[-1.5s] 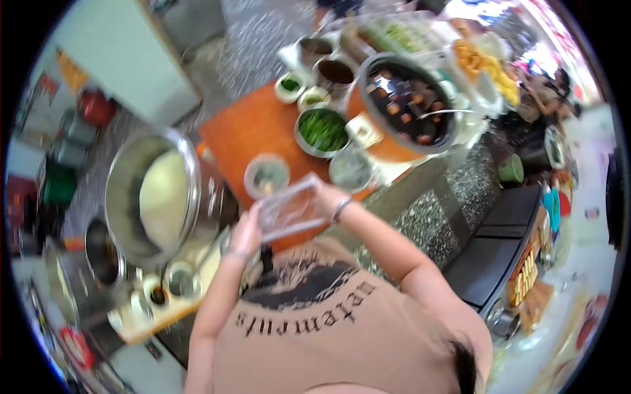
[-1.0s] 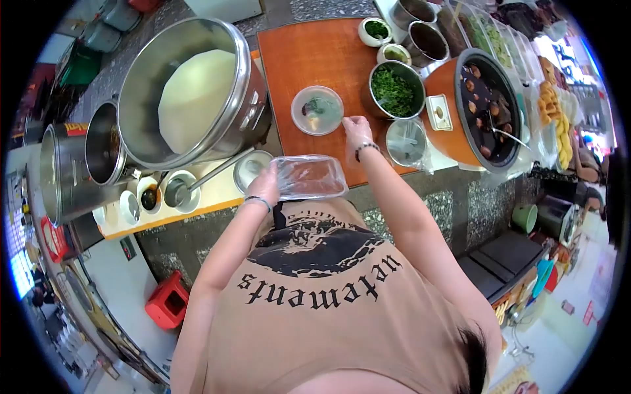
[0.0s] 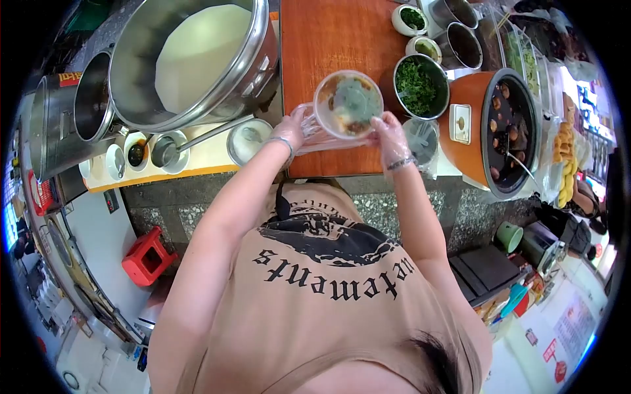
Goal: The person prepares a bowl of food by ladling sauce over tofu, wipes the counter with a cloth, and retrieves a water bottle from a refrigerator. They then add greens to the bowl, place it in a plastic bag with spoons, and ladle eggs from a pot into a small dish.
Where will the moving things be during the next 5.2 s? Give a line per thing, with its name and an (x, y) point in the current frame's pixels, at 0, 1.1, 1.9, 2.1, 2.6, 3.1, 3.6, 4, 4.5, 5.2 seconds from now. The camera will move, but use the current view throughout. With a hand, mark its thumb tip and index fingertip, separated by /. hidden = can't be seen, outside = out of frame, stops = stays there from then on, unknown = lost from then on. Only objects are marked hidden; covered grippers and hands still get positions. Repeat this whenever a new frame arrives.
clear plastic carrier bag: (320, 135) (335, 125) (346, 128) (340, 128) (343, 123) (329, 125) (340, 123) (347, 127) (351, 148) (298, 366)
round lidded plastic bowl of food: (348, 104) (340, 122) (351, 132) (347, 131) (342, 128) (337, 127) (339, 126) (347, 129) (353, 148) (295, 367)
left hand: (304, 129)/(303, 107) (314, 118)/(317, 93) (319, 121)/(325, 120) (315, 142)/(321, 139) (302, 134)/(308, 132) (290, 133)/(296, 134) (338, 146)/(344, 138) (339, 156)/(347, 140) (285, 148)/(291, 132) (306, 341)/(320, 332)
right hand: (371, 119)/(374, 121) (326, 142)/(341, 97) (400, 128)/(392, 129) (417, 137)/(415, 135) (414, 133)/(411, 131) (373, 119)/(379, 114) (360, 140)/(365, 131) (346, 149)/(339, 144) (352, 183)/(340, 180) (309, 393)/(312, 387)

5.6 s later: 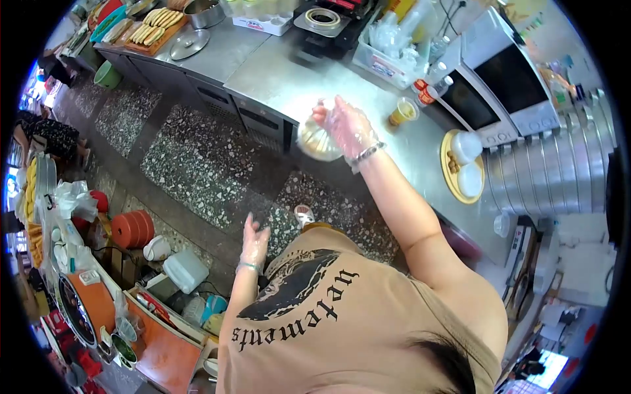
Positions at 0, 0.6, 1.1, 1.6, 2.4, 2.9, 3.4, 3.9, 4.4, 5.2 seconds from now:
clear plastic carrier bag: (318, 138) (339, 86) hidden hidden hidden hidden hidden hidden hidden hidden
round lidded plastic bowl of food: (318, 142) (337, 87) hidden hidden hidden hidden hidden hidden hidden hidden
bunch of translucent plastic spoons: hidden hidden hidden hidden hidden hidden hidden (113, 225) (84, 173) (108, 307)
clear plastic spoon wrapper: hidden hidden hidden hidden hidden hidden hidden (113, 225) (84, 173) (108, 307)
left hand: (267, 230)/(249, 214) (207, 212)/(197, 211) (127, 210)/(125, 210) (105, 213)/(104, 216) (126, 254)/(127, 258) (129, 257)/(131, 261) (125, 256)/(127, 260) (111, 226)/(113, 227) (74, 180)/(79, 179) (108, 325)/(109, 320)
right hand: (337, 97)/(324, 105) (362, 48)/(379, 45) (127, 141)/(129, 134) (104, 195)/(105, 195) (120, 220)/(117, 218) (120, 221)/(117, 218) (119, 220)/(116, 218) (123, 205)/(125, 199) (88, 176)/(92, 167) (105, 302)/(119, 311)

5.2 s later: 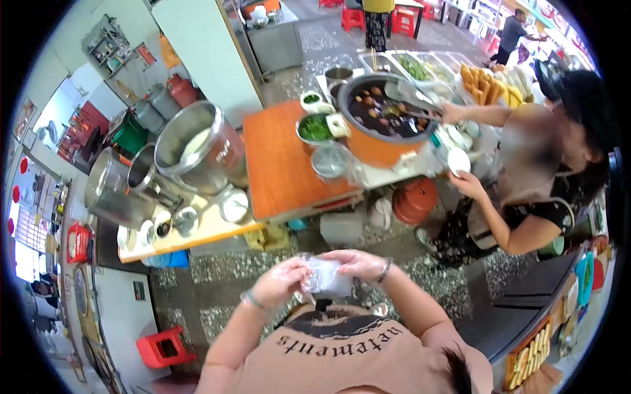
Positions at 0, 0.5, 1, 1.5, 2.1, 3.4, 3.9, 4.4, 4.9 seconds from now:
bunch of translucent plastic spoons: (327, 277) (266, 194) (281, 161) (272, 138) (275, 130) (274, 155) (269, 158) (269, 162) (265, 153)
clear plastic spoon wrapper: (327, 277) (266, 194) (281, 161) (273, 137) (275, 129) (274, 155) (269, 158) (269, 162) (266, 152)
left hand: (306, 269)/(311, 271) (267, 199)/(272, 201) (283, 161)/(283, 164) (265, 134)/(266, 137) (266, 136)/(267, 137) (270, 145)/(272, 145) (267, 146)/(266, 147) (272, 157)/(277, 162) (269, 160)/(276, 166)
right hand: (336, 273)/(321, 259) (266, 208)/(271, 198) (285, 166)/(286, 171) (281, 134)/(282, 137) (270, 142)/(270, 142) (277, 146)/(279, 147) (272, 146)/(274, 148) (269, 148)/(270, 151) (270, 172)/(269, 166)

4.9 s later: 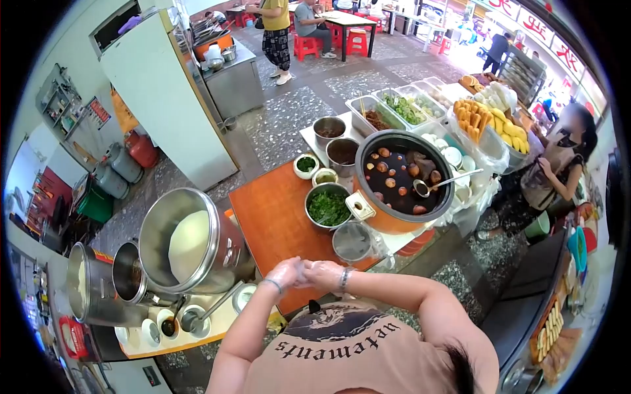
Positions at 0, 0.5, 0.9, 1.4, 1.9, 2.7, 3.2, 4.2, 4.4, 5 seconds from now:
bunch of translucent plastic spoons: (304, 266) (301, 259) (308, 240) (307, 269) (301, 257) (307, 264) (302, 264) (296, 260) (295, 257) (292, 246)
clear plastic spoon wrapper: (303, 264) (300, 256) (296, 231) (303, 258) (282, 251) (265, 236) (257, 232) stops
left hand: (301, 265)/(309, 268) (285, 240)/(294, 240) (276, 227)/(283, 220) (288, 260)/(299, 257) (275, 258)/(281, 257) (271, 229)/(268, 227) (269, 246)/(252, 234) (292, 267)/(286, 263) (295, 271)/(286, 264) (289, 252)/(286, 254)
right hand: (310, 282)/(306, 274) (314, 233)/(310, 230) (303, 229)/(307, 211) (301, 256)/(304, 243) (295, 253)/(291, 248) (310, 257)/(301, 255) (297, 264)/(314, 249) (309, 256)/(319, 254) (306, 262)/(324, 255) (302, 251)/(305, 251)

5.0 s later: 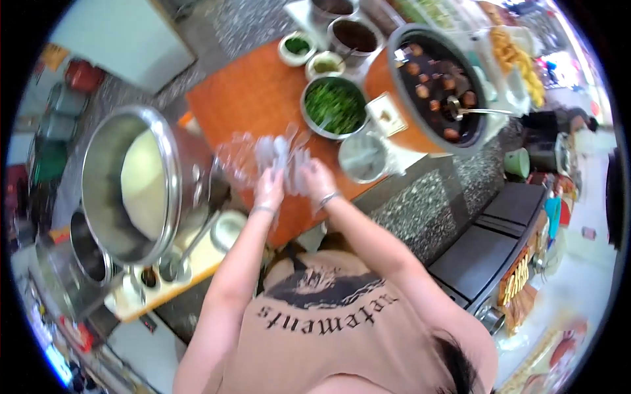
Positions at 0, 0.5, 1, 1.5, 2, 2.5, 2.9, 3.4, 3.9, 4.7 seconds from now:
bunch of translucent plastic spoons: (286, 163) (280, 164) (276, 161) (275, 162) (276, 161) (276, 157) (275, 152) (276, 154) (284, 154) (283, 158)
left hand: (282, 172)/(277, 172) (280, 179)/(262, 168) (271, 156)/(267, 149) (261, 151)/(252, 143) (269, 184)/(252, 168) (297, 197)/(291, 183) (296, 179)/(294, 178) (295, 178)/(294, 178) (299, 181)/(300, 181) (296, 187)/(296, 186)
right hand: (301, 170)/(304, 168) (301, 175)/(319, 149) (271, 151)/(277, 150) (280, 138)/(287, 135) (280, 131)/(286, 128) (308, 188)/(322, 179) (306, 174)/(304, 176) (297, 169)/(295, 177) (295, 174)/(294, 184) (298, 203)/(293, 189)

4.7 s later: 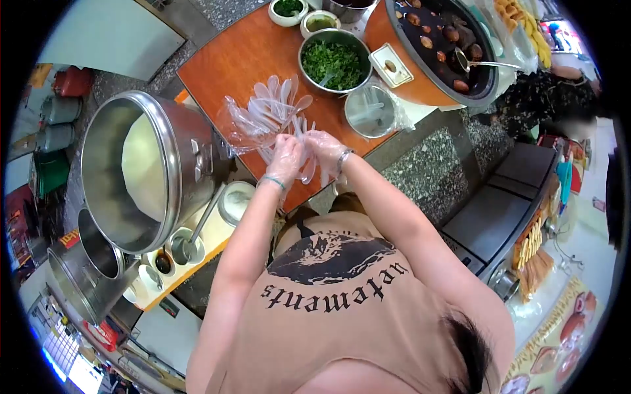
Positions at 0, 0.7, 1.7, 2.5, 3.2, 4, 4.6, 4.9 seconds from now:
bunch of translucent plastic spoons: (285, 118) (284, 120) (388, 97) (283, 113) stops
left hand: (301, 147)/(301, 146) (290, 157)/(265, 153) (384, 114)/(377, 90) (295, 142)/(275, 131) (367, 128)/(360, 109) (372, 110)/(368, 104) (311, 179)/(283, 177) (297, 168)/(284, 165)
right hand: (306, 164)/(299, 150) (298, 138)/(316, 125) (387, 101)/(386, 92) (337, 131)/(334, 113) (366, 121)/(363, 114) (381, 106)/(381, 97) (331, 156)/(334, 157) (308, 139)/(318, 128)

